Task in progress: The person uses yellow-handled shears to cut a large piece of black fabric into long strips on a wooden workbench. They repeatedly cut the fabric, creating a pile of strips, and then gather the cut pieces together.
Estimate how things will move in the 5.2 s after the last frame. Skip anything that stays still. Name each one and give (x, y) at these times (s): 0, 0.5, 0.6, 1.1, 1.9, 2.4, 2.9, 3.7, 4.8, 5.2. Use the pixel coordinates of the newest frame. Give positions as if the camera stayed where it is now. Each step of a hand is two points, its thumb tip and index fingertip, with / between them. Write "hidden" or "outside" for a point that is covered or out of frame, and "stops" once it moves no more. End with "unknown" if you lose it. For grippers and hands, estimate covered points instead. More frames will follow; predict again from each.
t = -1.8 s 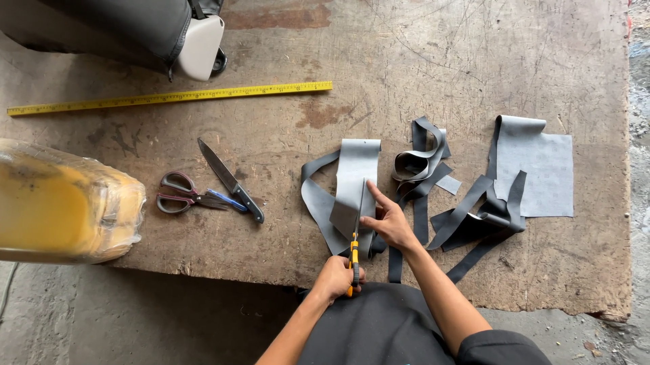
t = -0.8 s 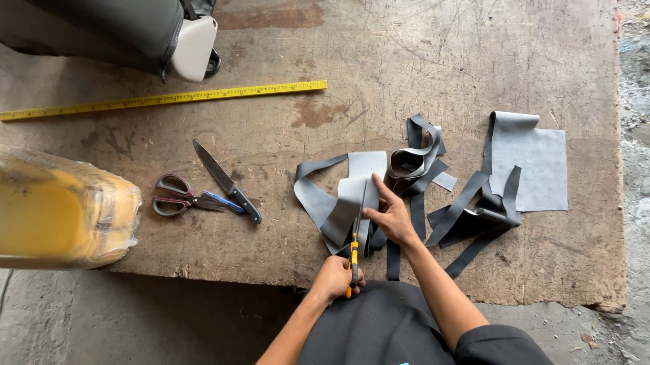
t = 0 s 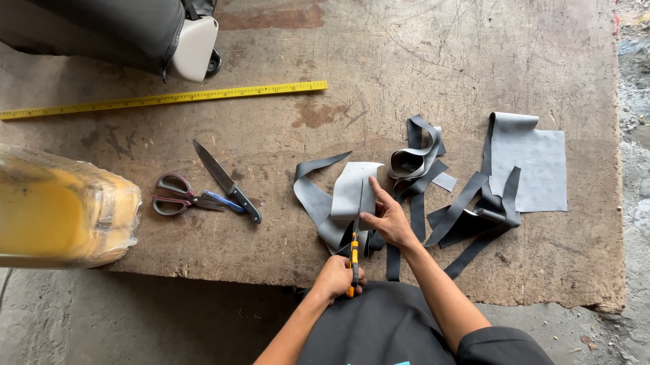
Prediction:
long black fabric strip with grey backing: (349, 198) (355, 196) (353, 197) (357, 200) (358, 209) (357, 211) (374, 178) (379, 159) (377, 167) (366, 173)
right hand: (360, 215)/(370, 179) (368, 207)/(373, 175) (366, 213)/(371, 177) (368, 207)/(378, 171) (364, 213)/(385, 176) (355, 212)/(367, 193) (389, 160)/(388, 156) (380, 194)/(376, 179) (365, 215)/(375, 174) (359, 233)/(366, 184)

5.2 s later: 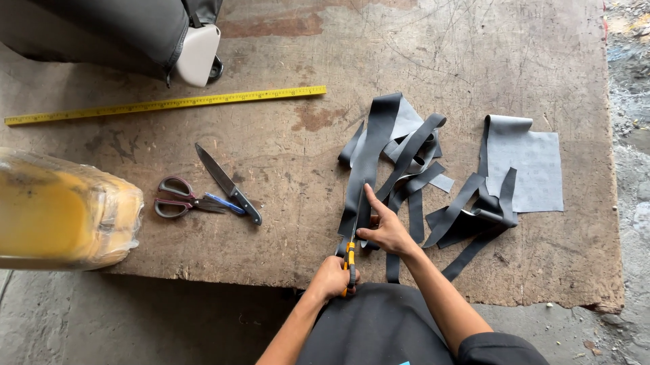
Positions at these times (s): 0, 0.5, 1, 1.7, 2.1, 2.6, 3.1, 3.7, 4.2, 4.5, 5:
long black fabric strip with grey backing: (366, 172) (363, 172) (369, 176) (378, 176) (370, 178) (375, 178) (375, 178) (373, 182) (373, 188) (370, 193) (368, 194)
right hand: (359, 232)/(366, 183) (357, 218)/(366, 177) (368, 205)/(377, 173) (375, 203)/(386, 170) (367, 218)/(380, 175) (369, 214)/(380, 173) (371, 214)/(384, 173) (370, 217)/(385, 178) (373, 217)/(389, 177) (369, 225)/(386, 180) (379, 198)/(381, 174)

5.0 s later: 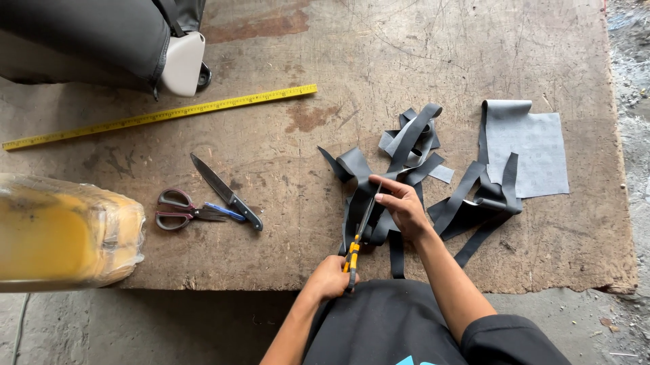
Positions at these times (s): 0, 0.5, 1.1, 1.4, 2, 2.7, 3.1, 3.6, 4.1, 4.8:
yellow-handled shears: (354, 247) (334, 250) (351, 241) (352, 241) (353, 243) (352, 244) (353, 243) (357, 244) (353, 237) (348, 227)
long black fabric strip with grey backing: (366, 193) (377, 185) (377, 191) (378, 191) (374, 194) (369, 192) (371, 191) (373, 190) (370, 200) (368, 208)
left hand: (361, 278)/(353, 279) (335, 281)/(330, 277) (360, 272)/(356, 270) (359, 273)/(360, 272) (360, 274)/(362, 275) (360, 275)/(359, 274) (360, 274)/(359, 274) (364, 274)/(364, 269) (365, 268)/(365, 263) (362, 256)/(361, 252)
right hand: (377, 196)/(378, 171) (381, 192)/(383, 170) (366, 206)/(382, 163) (368, 204)/(386, 161) (366, 209)/(377, 175) (368, 213)/(374, 173) (367, 216)/(374, 176) (371, 208)/(377, 171) (364, 222)/(368, 179) (365, 233)/(363, 192)

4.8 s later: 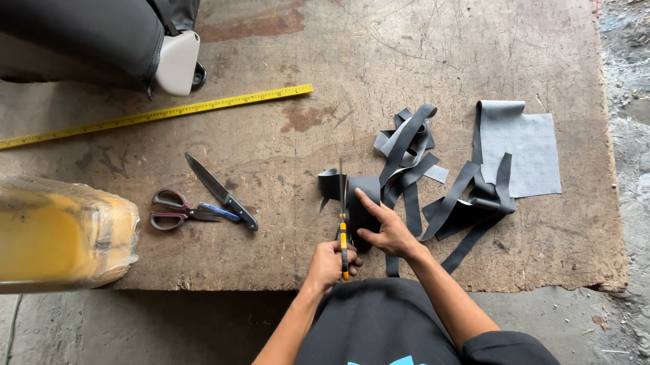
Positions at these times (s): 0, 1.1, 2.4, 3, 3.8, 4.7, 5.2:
yellow-handled shears: (343, 227) (362, 251) (363, 249) (366, 244) (362, 238) (360, 252) (280, 248)
long black fabric strip with grey backing: (363, 208) (394, 165) (377, 185) (379, 187) (369, 200) (377, 194) (395, 204)
left hand: (357, 255)/(356, 252) (363, 284)/(366, 271) (367, 283)/(366, 274) (371, 277)/(371, 269) (369, 272)/(370, 266) (355, 280)/(353, 283) (286, 275)/(283, 274)
right hand: (360, 232)/(357, 191) (398, 191)/(406, 132) (379, 221)/(396, 155) (381, 209)/(396, 156) (367, 227)/(389, 172) (358, 218)/(371, 223) unknown

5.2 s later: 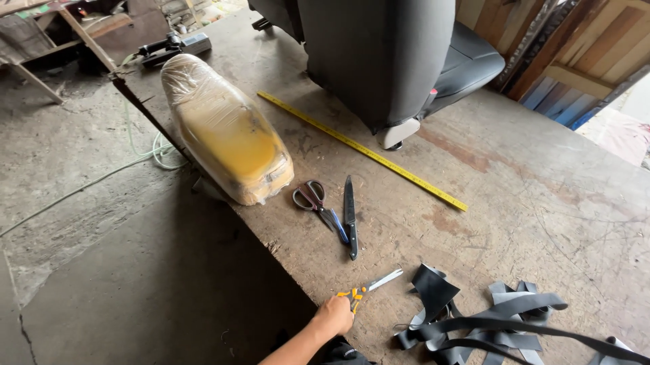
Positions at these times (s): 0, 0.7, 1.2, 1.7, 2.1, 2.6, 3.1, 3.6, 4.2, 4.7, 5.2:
yellow-handled shears: (359, 293) (374, 292) stops
long black fabric strip with grey backing: (501, 343) outside outside outside outside outside stops
pointed black fabric offcut: (435, 289) (435, 289) (435, 289) (435, 289) (435, 289) (434, 293) (454, 299) (380, 265) (358, 261) (368, 260) outside
left hand: (349, 317)/(344, 315) outside/(515, 354) outside outside (425, 337)/(440, 314) (429, 296)/(427, 289) (463, 284)/(460, 282) (367, 266)/(368, 264) (372, 294)/(367, 261) (372, 274)/(371, 265) outside

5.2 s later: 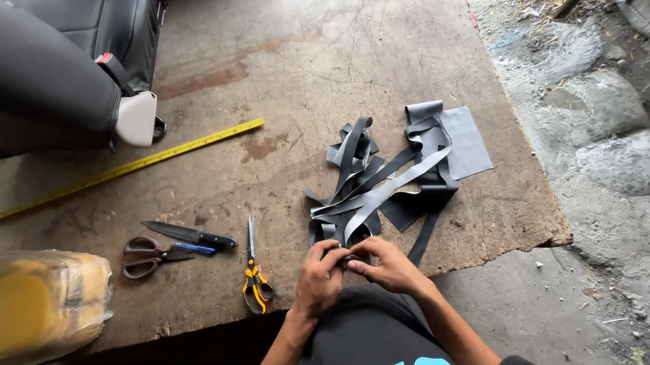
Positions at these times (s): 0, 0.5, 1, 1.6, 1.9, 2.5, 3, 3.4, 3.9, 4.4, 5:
pointed black fabric offcut: (340, 259) (322, 247) (327, 255) (323, 275) (316, 274) (206, 198) stops
partly cut grey-backed fabric sheet: (454, 145) (454, 145) (454, 145) (454, 145) (454, 145) (454, 145) (455, 147) (403, 210) (403, 218) (414, 208) (438, 183)
left hand: (339, 263)/(347, 250) (315, 248)/(314, 240) (342, 263)/(329, 240) (324, 288)/(314, 283) (309, 280)/(308, 285) (295, 255)/(285, 246) (323, 261)/(316, 250) (353, 254)/(360, 239) (368, 279)/(376, 279) (363, 253)/(352, 245) (418, 285)/(383, 288)
right hand: (352, 263)/(352, 253) (375, 228)/(379, 213) (338, 267)/(332, 255) (363, 275)/(366, 276) (433, 196)/(451, 198) (366, 236)/(369, 226) (423, 179)/(429, 188) (379, 217)/(368, 217) (391, 213)/(372, 213) (427, 185)/(410, 186) (447, 173)/(448, 186)

